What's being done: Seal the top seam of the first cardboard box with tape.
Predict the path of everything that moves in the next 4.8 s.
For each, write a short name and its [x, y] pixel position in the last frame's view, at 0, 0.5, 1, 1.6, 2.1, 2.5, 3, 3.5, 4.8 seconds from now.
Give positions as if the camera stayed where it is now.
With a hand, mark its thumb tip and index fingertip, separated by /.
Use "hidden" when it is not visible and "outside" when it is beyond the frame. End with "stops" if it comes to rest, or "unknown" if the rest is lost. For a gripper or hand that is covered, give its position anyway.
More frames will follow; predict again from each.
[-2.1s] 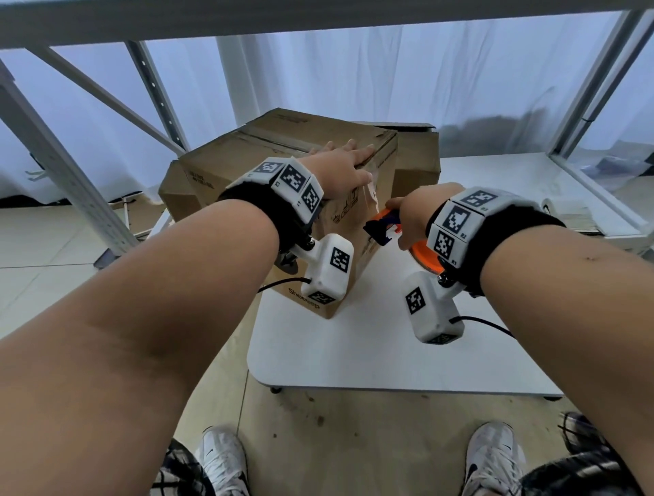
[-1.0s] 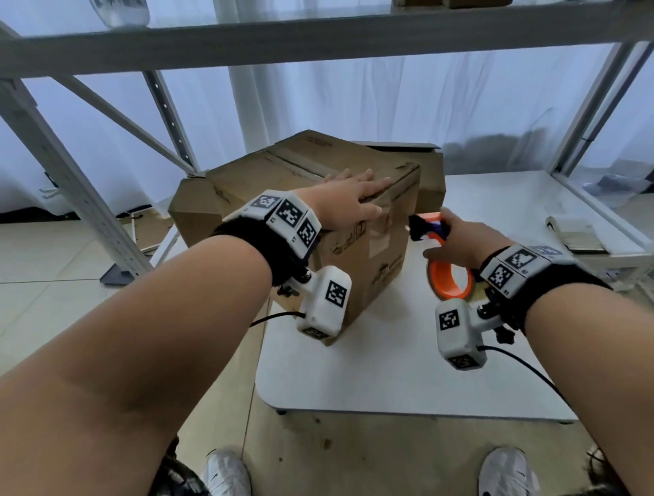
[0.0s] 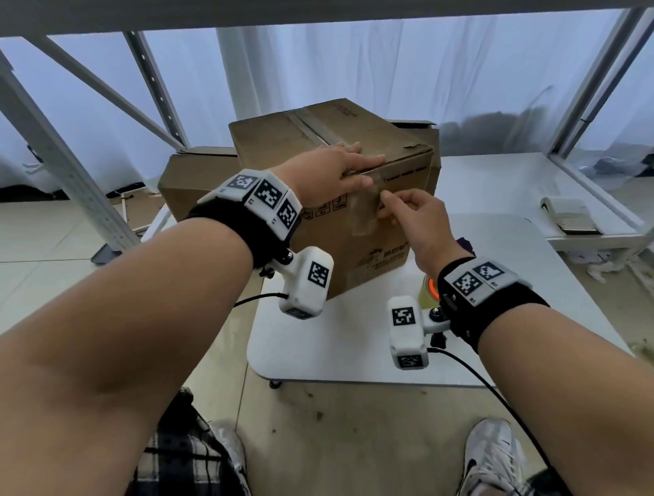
large printed cardboard box: [337, 194] [335, 196] [336, 193] [336, 193] [336, 193] [327, 190] [330, 197] [331, 190] [311, 214]
left hand: [369, 179]/[382, 156] [369, 177]/[383, 154] [376, 181]/[365, 153] [375, 186]/[364, 152] [370, 206]/[354, 151] [370, 187]/[363, 164] [343, 161]/[352, 158] [373, 197]/[350, 159] [372, 178]/[387, 171]
right hand: [383, 193]/[382, 201] [370, 206]/[370, 219] [370, 209]/[378, 226] [368, 223]/[375, 227] [364, 222]/[394, 238] [381, 198]/[384, 137] [360, 192]/[365, 158] [373, 179]/[363, 153] [407, 169]/[395, 152]

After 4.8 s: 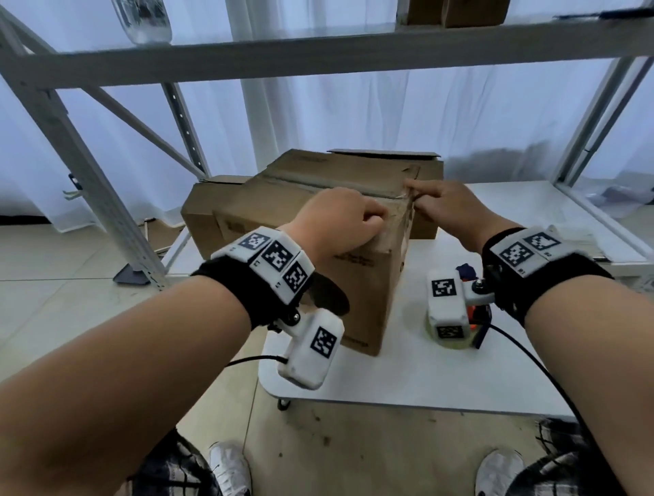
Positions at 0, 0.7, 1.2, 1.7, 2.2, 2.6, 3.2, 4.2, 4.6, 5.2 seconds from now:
large printed cardboard box: [322, 240] [322, 238] [321, 240] [332, 242] [339, 243] [338, 245] [351, 233] [369, 226] [366, 228] [343, 231]
orange and blue tape dispenser: [462, 309] [462, 309] [462, 309] [462, 309] [462, 309] [462, 309] [462, 309] [450, 292] [495, 191] [332, 184]
left hand: [377, 210]/[391, 203] [367, 199]/[364, 184] [285, 189]/[279, 182] [296, 204]/[300, 212] [329, 210]/[340, 202] [334, 253]/[340, 198] [363, 221]/[367, 187] [376, 262]/[367, 202] [371, 199]/[377, 191] [306, 219]/[306, 191]
right hand: [410, 200]/[399, 185] [391, 187]/[398, 176] [344, 184]/[349, 176] [392, 198]/[371, 193] [349, 220]/[358, 199] [365, 199]/[368, 194] [390, 239]/[378, 190] [469, 287]/[474, 278] [500, 195]/[510, 160] [364, 186]/[358, 158]

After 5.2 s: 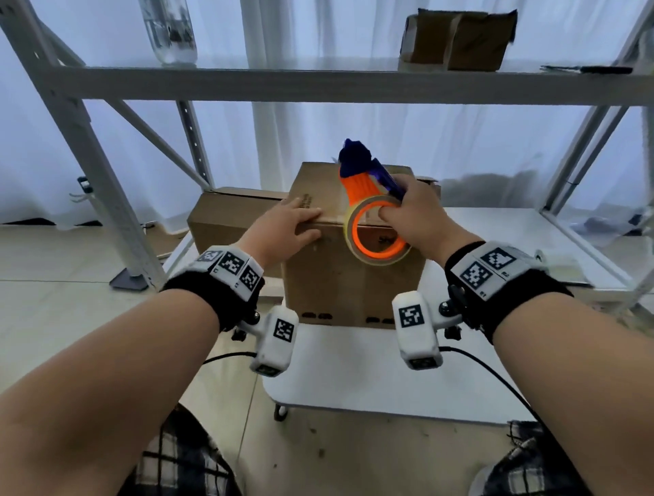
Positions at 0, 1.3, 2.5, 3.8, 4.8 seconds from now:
orange and blue tape dispenser: [371, 205] [372, 213] [369, 243] [343, 211] [338, 204]
left hand: [318, 233]/[319, 208] [325, 195]/[330, 209] [323, 227]/[325, 229] [249, 209]/[235, 221] [265, 208]/[245, 221]
right hand: [375, 206]/[370, 180] [358, 214]/[380, 183] [356, 258]/[372, 219] [343, 226]/[329, 172] [337, 217]/[326, 178]

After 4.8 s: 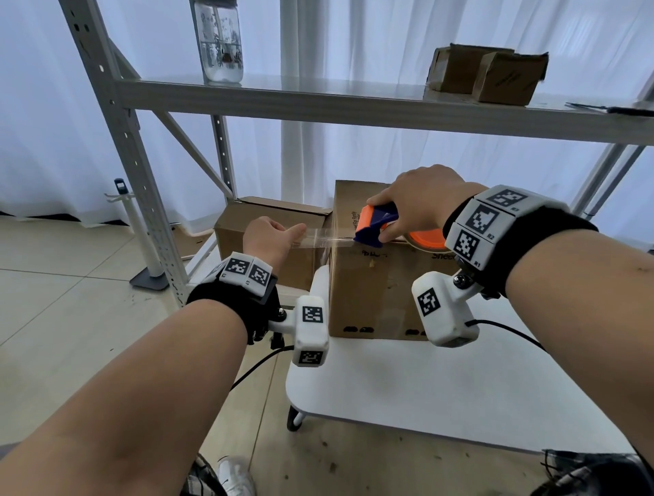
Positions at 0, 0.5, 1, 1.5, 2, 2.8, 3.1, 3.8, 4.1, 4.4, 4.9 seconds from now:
left hand: [304, 221]/[285, 232] [311, 237]/[294, 248] [327, 255]/[317, 271] [335, 259]/[331, 280] [335, 256]/[329, 281] [327, 272]/[334, 269] [326, 246]/[345, 236] [343, 271]/[350, 223] [344, 251]/[350, 227] [343, 249]/[344, 241] [342, 245]/[345, 243]

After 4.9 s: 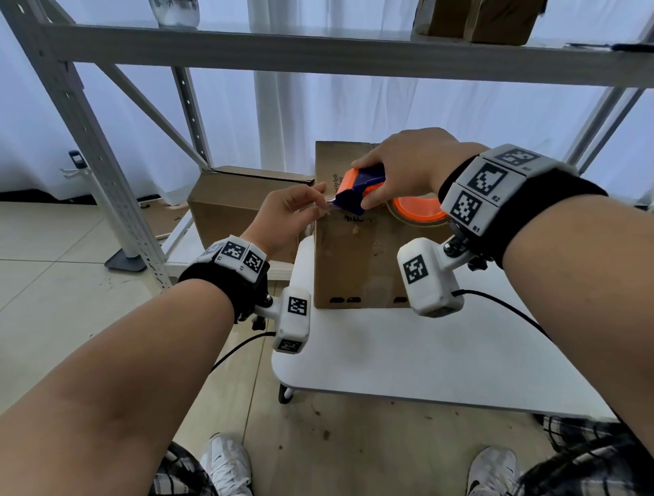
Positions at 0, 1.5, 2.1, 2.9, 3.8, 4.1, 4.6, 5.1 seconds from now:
orange and blue tape dispenser: [385, 194] [386, 195] [386, 194] [401, 191] [396, 192] [418, 188] [420, 192] [420, 195]
left hand: [322, 211]/[326, 209] [327, 210]/[332, 185] [325, 212]/[331, 190] [330, 205]/[337, 186] [330, 200]/[339, 185] [325, 200]/[333, 186] [328, 201]/[335, 183] [345, 205]/[349, 192]
right hand: [359, 201]/[351, 160] [359, 202]/[351, 160] [358, 200]/[351, 160] [377, 204]/[358, 156] [372, 205]/[353, 158] [392, 200]/[373, 153] [391, 203]/[376, 167] [391, 204]/[376, 167]

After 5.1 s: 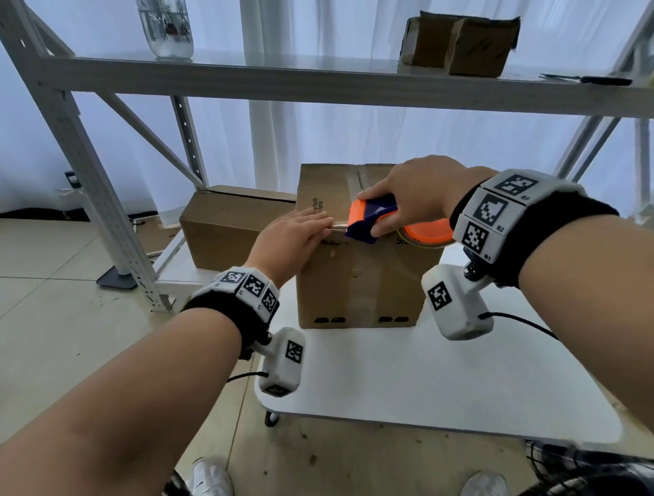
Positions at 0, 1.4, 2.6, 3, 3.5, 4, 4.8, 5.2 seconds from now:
orange and blue tape dispenser: [396, 220] [424, 223] [448, 227] [445, 229] [457, 224] [472, 230] [457, 217] [470, 222]
left hand: [326, 228]/[330, 216] [368, 228]/[373, 212] [391, 235]/[393, 212] [342, 220]/[341, 209] [385, 229]/[390, 218] [399, 220]/[399, 222] [394, 218]/[391, 221] [396, 213]/[391, 222]
right hand: [368, 229]/[355, 192] [395, 230]/[381, 190] [419, 231]/[410, 190] [418, 234]/[410, 191] [430, 233]/[417, 190] [445, 238]/[432, 199] [430, 223]/[416, 186] [443, 225]/[428, 185]

